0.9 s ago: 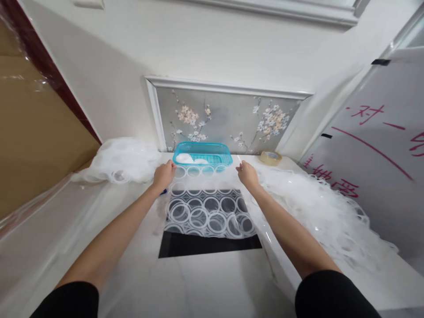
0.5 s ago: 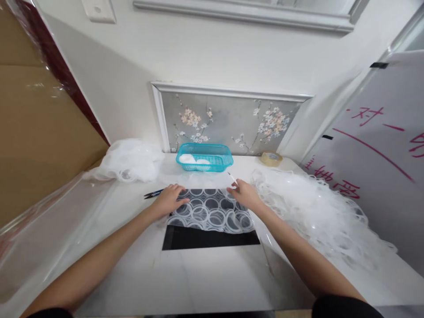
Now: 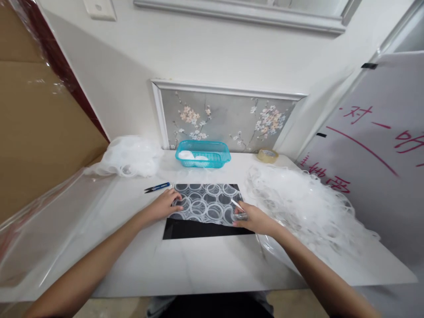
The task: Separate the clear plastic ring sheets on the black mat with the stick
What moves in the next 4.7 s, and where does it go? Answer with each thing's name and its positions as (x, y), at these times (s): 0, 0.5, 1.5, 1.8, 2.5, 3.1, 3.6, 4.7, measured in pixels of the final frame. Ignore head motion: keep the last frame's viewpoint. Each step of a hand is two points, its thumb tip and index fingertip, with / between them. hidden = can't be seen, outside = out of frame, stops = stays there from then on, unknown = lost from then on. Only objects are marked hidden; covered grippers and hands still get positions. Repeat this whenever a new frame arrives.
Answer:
clear plastic ring sheet: (208, 203) (210, 214) (210, 208) (210, 207) (211, 201) (211, 205) (210, 206) (205, 205)
thin white stick: (238, 206) (252, 195) (251, 166) (240, 171) (245, 156) (250, 179) (256, 202) (200, 211)
left hand: (183, 206)/(182, 202) (169, 236)/(175, 227) (177, 199)/(179, 189) (179, 188)/(176, 182) (181, 157)/(176, 159) (181, 202)/(182, 193) (177, 226)/(176, 228) (179, 253)/(181, 241)
right hand: (235, 221)/(238, 215) (244, 211)/(245, 204) (243, 172)/(247, 171) (233, 181)/(240, 177) (240, 164)/(243, 163) (244, 191)/(250, 189) (252, 214)/(261, 212) (183, 208)/(180, 214)

